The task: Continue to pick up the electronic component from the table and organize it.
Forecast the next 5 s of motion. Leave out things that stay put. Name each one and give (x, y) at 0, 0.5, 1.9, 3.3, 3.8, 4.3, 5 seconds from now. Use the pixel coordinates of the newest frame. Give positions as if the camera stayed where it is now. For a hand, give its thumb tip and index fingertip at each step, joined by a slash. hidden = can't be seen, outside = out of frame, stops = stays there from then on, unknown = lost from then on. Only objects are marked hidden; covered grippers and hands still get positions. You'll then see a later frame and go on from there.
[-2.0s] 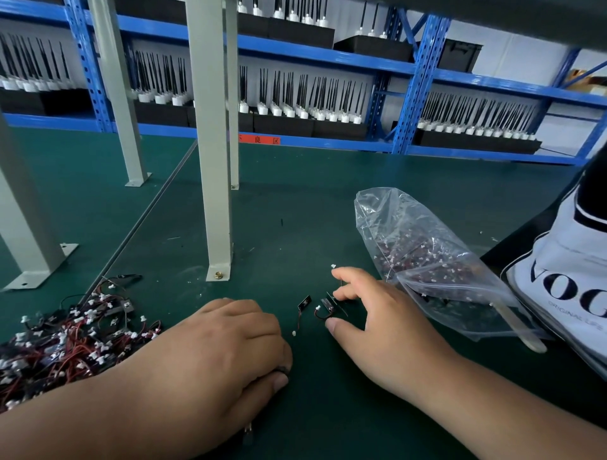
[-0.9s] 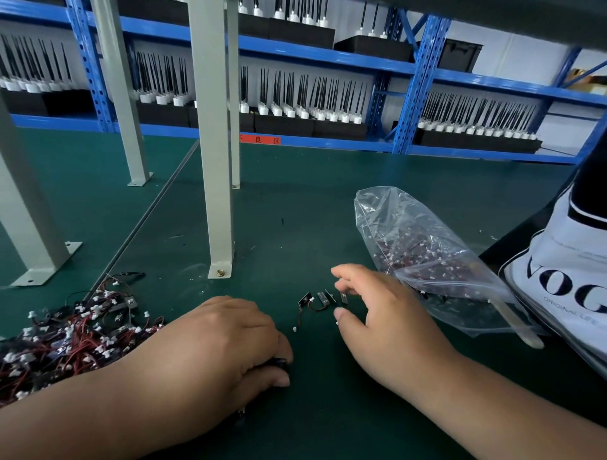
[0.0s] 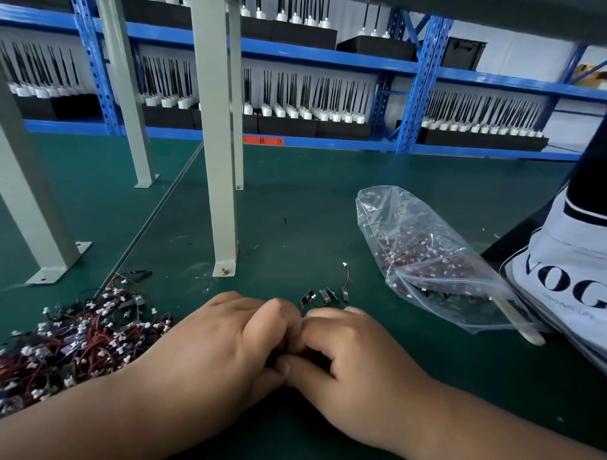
small bunch of wired components: (277, 359) (269, 354) (280, 346) (299, 360) (295, 368) (298, 368) (288, 360)
small black wired component: hidden hidden (295, 343) (313, 308) (343, 277) (330, 291) (325, 296)
small black wired component: hidden hidden hidden (329, 370) (327, 370) (326, 365) (314, 360)
left hand: (286, 368)/(285, 338) (302, 366)/(269, 338) (273, 361)/(291, 343) (288, 361)/(284, 362) (290, 374)/(285, 373) (291, 374)/(286, 375) (284, 371)/(281, 368)
right hand: (276, 360)/(292, 364) (284, 365)/(291, 367) (303, 337)/(319, 349) (349, 285)/(352, 309) (354, 284)/(355, 290) (343, 301)/(343, 306) (311, 368)/(316, 349)

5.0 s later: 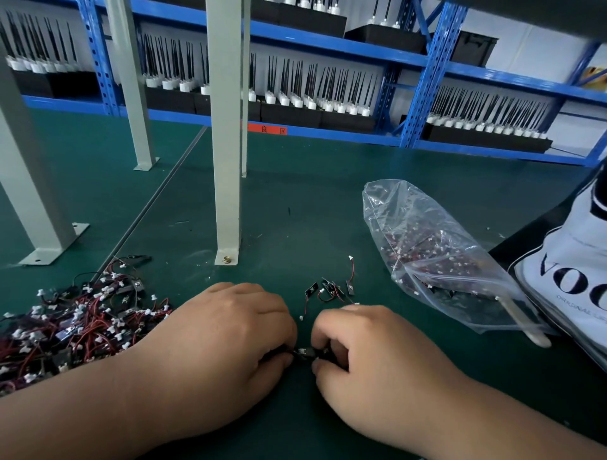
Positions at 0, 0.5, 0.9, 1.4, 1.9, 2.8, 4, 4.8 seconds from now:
small bunch of wired components: (294, 353) (291, 352) (283, 347) (292, 343) (296, 337) (294, 346) (295, 343) (297, 360)
small black wired component: (321, 354) (307, 355) (330, 346) (342, 347) hidden hidden (342, 349) (342, 349)
small black wired component: hidden hidden hidden hidden hidden (312, 320) (343, 318) (325, 348)
left hand: (290, 364)/(286, 360) (296, 359)/(293, 358) (287, 353)/(282, 357) (298, 345)/(290, 347) (298, 339)/(292, 339) (302, 348)/(298, 350) (299, 341)/(289, 348) (305, 365)/(296, 367)
right hand: (317, 362)/(323, 343) (302, 362)/(313, 349) (330, 362)/(333, 354) (350, 303)/(350, 312) (300, 343)/(308, 348) (315, 319)/(321, 321) (357, 316)/(357, 326) (340, 308)/(322, 307)

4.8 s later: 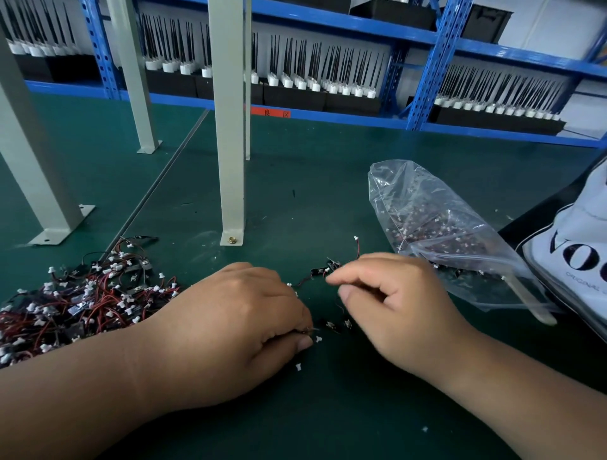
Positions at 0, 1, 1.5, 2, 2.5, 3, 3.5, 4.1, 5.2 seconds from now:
small bunch of wired components: (303, 334) (301, 331) (300, 334) (299, 320) (277, 333) (275, 335) (271, 332) (265, 327) (306, 329)
small black wired component: (331, 324) (321, 308) (317, 308) (313, 307) stops
small black wired component: hidden hidden hidden hidden hidden hidden (330, 302) (353, 309) (354, 310)
left hand: (311, 339)/(302, 341) (317, 338)/(300, 342) (311, 338)/(302, 341) (310, 324)/(300, 324) (303, 349)/(299, 328) (274, 342)/(275, 338) (297, 313)/(300, 319) (314, 334)/(291, 316) (313, 323)/(297, 327)
right hand: (345, 285)/(327, 285) (329, 292)/(339, 238) (330, 297)/(335, 260) (313, 315)/(318, 306) (353, 259)/(365, 280) (347, 290)/(355, 296) (330, 288)/(335, 298) (350, 271)/(360, 286) (371, 303)/(379, 310)

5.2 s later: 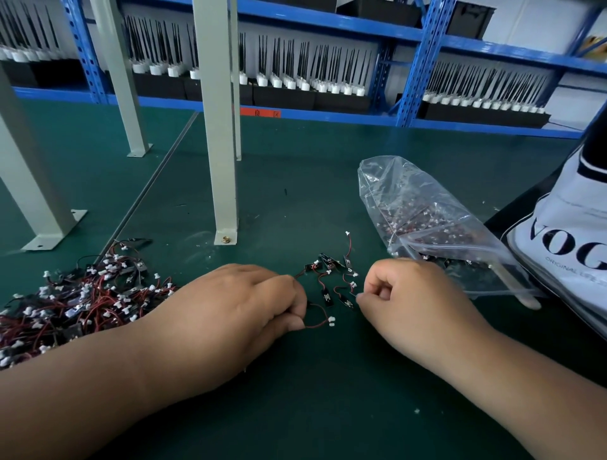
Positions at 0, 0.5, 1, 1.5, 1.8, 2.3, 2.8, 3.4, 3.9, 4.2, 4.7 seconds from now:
small black wired component: (309, 325) (306, 323) (361, 260) (385, 300) (377, 296) stops
left hand: (306, 314)/(290, 320) (300, 319)/(297, 320) (295, 317)/(299, 275) (294, 311)/(292, 283) (298, 317)/(302, 295) (298, 328)/(306, 311) (299, 332)/(306, 317) (299, 324)/(304, 296) (298, 321)/(301, 294) (298, 326)/(305, 297) (296, 326)/(304, 296)
right hand: (363, 295)/(371, 301) (307, 327)/(319, 327) (367, 253)/(375, 257) (392, 275)/(386, 266) (366, 264)/(371, 252) (365, 279)/(365, 264) (362, 278)/(355, 260) (331, 294)/(327, 231) (320, 300)/(329, 222) (318, 310)/(325, 224) (318, 312)/(333, 218)

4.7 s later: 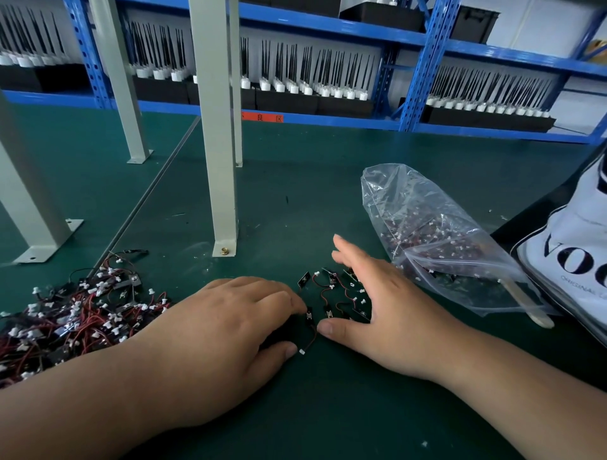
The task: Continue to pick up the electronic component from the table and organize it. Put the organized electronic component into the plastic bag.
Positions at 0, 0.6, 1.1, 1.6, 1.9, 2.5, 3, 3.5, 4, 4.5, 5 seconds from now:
clear plastic bag of components: (436, 238) (436, 238) (436, 238) (436, 238) (436, 238) (432, 237) (431, 233) (424, 228) (425, 233) stops
small bunch of wired components: hidden (264, 320) (263, 313) (262, 313) (259, 315) (260, 316) (260, 316) (261, 317) (263, 308) (281, 329) (268, 321)
handful of black wired components: (340, 294) (342, 297) (318, 301) (326, 310) (366, 329) (493, 326) (488, 294) (435, 263) (421, 274) (415, 276) (415, 276)
left hand: (296, 349)/(304, 315) (263, 333)/(282, 294) (256, 309)/(265, 286) (253, 308)/(264, 295) (255, 309)/(266, 299) (255, 310)/(267, 303) (257, 311)/(267, 303) (255, 312)/(266, 304) (274, 310)/(251, 291) (303, 329)/(272, 326) (302, 329)/(282, 301)
right hand: (319, 332)/(335, 231) (405, 235)/(357, 215) (283, 325)/(310, 241) (303, 297)/(339, 312) (339, 316)/(387, 337) (476, 296)/(508, 324) (472, 248)/(471, 247) (408, 254)/(425, 266) (413, 286)/(450, 308) (419, 293)/(430, 305) (448, 291)/(444, 291)

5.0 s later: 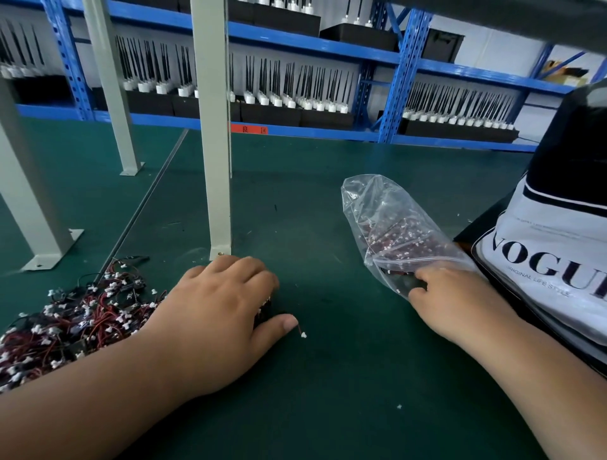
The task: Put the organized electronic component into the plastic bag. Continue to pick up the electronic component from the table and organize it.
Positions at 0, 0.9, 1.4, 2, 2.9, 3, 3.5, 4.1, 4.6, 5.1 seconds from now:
small bunch of wired components: (265, 313) (292, 328) (269, 334) (276, 326) (285, 314) (284, 316) (276, 326) (272, 325) (276, 325) (274, 332)
small black wired component: hidden (309, 332) (335, 327) (293, 296) (293, 296) (293, 296) hidden hidden hidden hidden
small black wired component: hidden hidden hidden hidden (294, 315) (304, 310) (322, 271) (314, 283) (306, 292) (304, 283)
left hand: (295, 317)/(276, 297) (289, 321)/(283, 325) (283, 339)/(286, 333) (285, 312)/(280, 320) (288, 318)/(290, 301) (288, 318)/(295, 293) (281, 322)/(293, 309) (249, 331)/(290, 316) (254, 322)/(291, 313) (262, 326)/(295, 321)
right hand: (419, 285)/(417, 286) (280, 334)/(292, 326) (310, 320)/(305, 329) (333, 284)/(323, 264) (302, 330)/(295, 328) (312, 317)/(312, 326) (338, 295)/(322, 284) (323, 311)/(311, 270) (314, 314)/(303, 285) (302, 339)/(287, 278)

